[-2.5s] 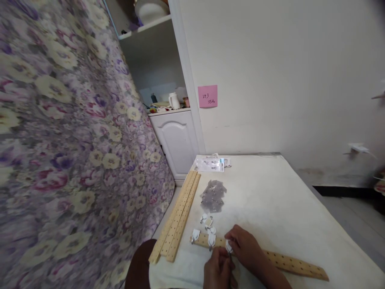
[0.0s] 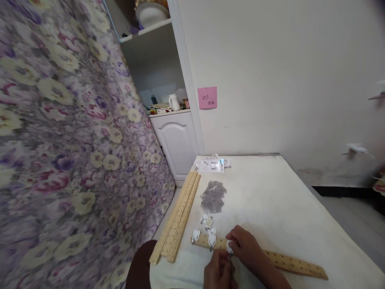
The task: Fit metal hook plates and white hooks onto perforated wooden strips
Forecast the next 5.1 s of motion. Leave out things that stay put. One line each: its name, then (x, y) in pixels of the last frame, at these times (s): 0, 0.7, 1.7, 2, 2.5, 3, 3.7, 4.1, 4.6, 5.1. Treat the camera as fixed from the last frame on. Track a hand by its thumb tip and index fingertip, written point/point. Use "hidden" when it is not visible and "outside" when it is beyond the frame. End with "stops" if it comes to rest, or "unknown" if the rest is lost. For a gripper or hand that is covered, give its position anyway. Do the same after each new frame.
left hand: (231, 261)/(229, 261) (229, 258)/(232, 251) (232, 256)/(234, 255) (232, 256)/(234, 255) (230, 256)/(233, 254) (231, 254)/(233, 255) (231, 255)/(234, 256) (231, 256)/(232, 254) (231, 256)/(235, 257) (229, 260)/(231, 256)

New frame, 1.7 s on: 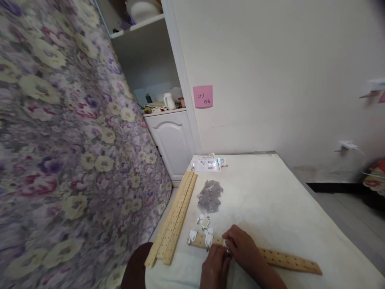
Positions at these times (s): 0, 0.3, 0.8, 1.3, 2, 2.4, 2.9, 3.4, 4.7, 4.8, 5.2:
white plastic hook: (209, 231) (209, 231) (209, 231) (209, 231) (209, 231) (209, 231) (209, 231) (209, 231) (209, 231) (209, 231) (221, 232)
left hand: (229, 256)/(231, 255) (228, 256)/(231, 255) (227, 256)/(230, 254) (228, 254)/(230, 255) (228, 255)/(230, 256) (228, 256)/(229, 254) (228, 256)/(231, 256) (226, 261)/(228, 256) (224, 265)/(233, 259) unknown
right hand: (230, 241)/(225, 241) (231, 240)/(225, 242) (230, 239)/(225, 242) (230, 238)/(224, 242) (230, 240)/(225, 243) (231, 241)/(226, 241) (231, 244)/(226, 240) (230, 236)/(228, 238) (223, 231)/(219, 229) (218, 230)/(212, 224) (207, 229)/(204, 226)

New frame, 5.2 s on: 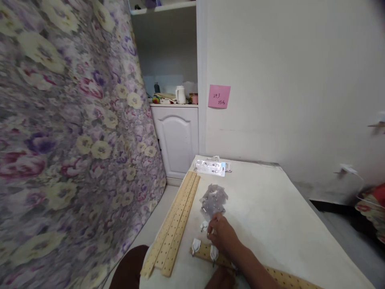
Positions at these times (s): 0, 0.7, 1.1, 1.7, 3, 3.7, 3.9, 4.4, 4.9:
white plastic hook: (228, 243) (253, 247) (257, 253) (266, 273) (263, 268) (260, 267) stops
right hand: (212, 238)/(209, 235) (253, 236)/(255, 241) (261, 243)/(262, 247) (275, 279)/(278, 282) (268, 265)/(266, 267) (265, 260)/(264, 264) stops

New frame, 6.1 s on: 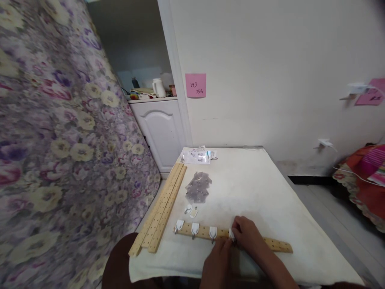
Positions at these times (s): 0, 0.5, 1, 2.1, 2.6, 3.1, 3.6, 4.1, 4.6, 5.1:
white plastic hook: (188, 209) (188, 209) (188, 209) (188, 209) (188, 209) (188, 207) (187, 205) (237, 221) (248, 226) (248, 230)
left hand: (230, 260)/(235, 240) (231, 255)/(235, 239) (232, 255)/(236, 239) (232, 254)/(236, 240) (225, 262)/(232, 241) (184, 211)/(187, 211) (183, 206)/(186, 208) (231, 221)/(236, 223) (242, 224)/(246, 229) (246, 223)/(252, 231)
right hand: (237, 229)/(235, 232) (237, 228)/(235, 231) (237, 227)/(235, 231) (236, 233)/(234, 233) (248, 239)/(244, 231) (254, 230)/(249, 229) (272, 216)/(268, 216) (254, 222)/(252, 222) (253, 218)/(247, 220) (250, 225)/(252, 227)

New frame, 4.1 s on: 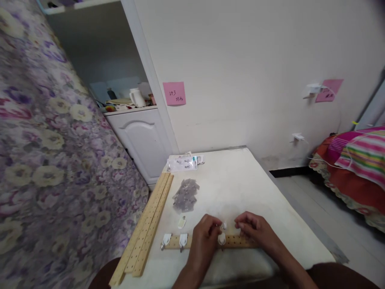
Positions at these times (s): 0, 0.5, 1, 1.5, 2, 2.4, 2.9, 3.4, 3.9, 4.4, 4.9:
white plastic hook: (224, 226) (234, 229) (234, 234) (230, 226) (229, 227) (240, 229) (241, 236) stops
left hand: (217, 228)/(222, 229) (227, 229)/(232, 233) (230, 228)/(237, 234) (226, 230)/(230, 218) (226, 227)/(227, 238) (234, 239)/(235, 251) (243, 264)/(248, 269) (245, 268)/(250, 270) stops
right hand: (238, 225)/(237, 225) (237, 221)/(233, 224) (235, 229)/(237, 229) (233, 225)/(231, 220) (234, 226)/(232, 226) (241, 224)/(242, 228) (244, 233)/(243, 234) stops

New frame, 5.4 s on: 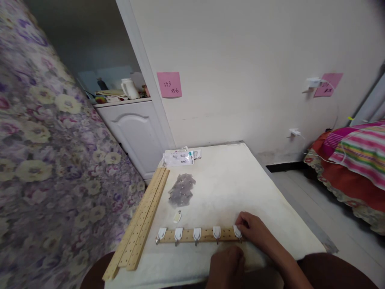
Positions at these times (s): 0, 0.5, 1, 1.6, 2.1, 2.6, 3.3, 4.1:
white plastic hook: (177, 218) (177, 218) (177, 218) (177, 218) (177, 218) (177, 218) (186, 214) (198, 209)
left hand: (240, 260)/(244, 262) (238, 255)/(242, 252) (238, 252)/(238, 235) (237, 250)/(239, 236) (235, 250)/(239, 238) (234, 251)/(240, 239) (176, 212)/(179, 214) (199, 203)/(198, 208)
right hand: (242, 226)/(239, 228) (242, 226)/(239, 228) (243, 227)/(239, 228) (257, 206)/(253, 205) (237, 229)/(236, 228) (237, 229)/(236, 229) (243, 217)/(241, 220) (237, 214)/(234, 215)

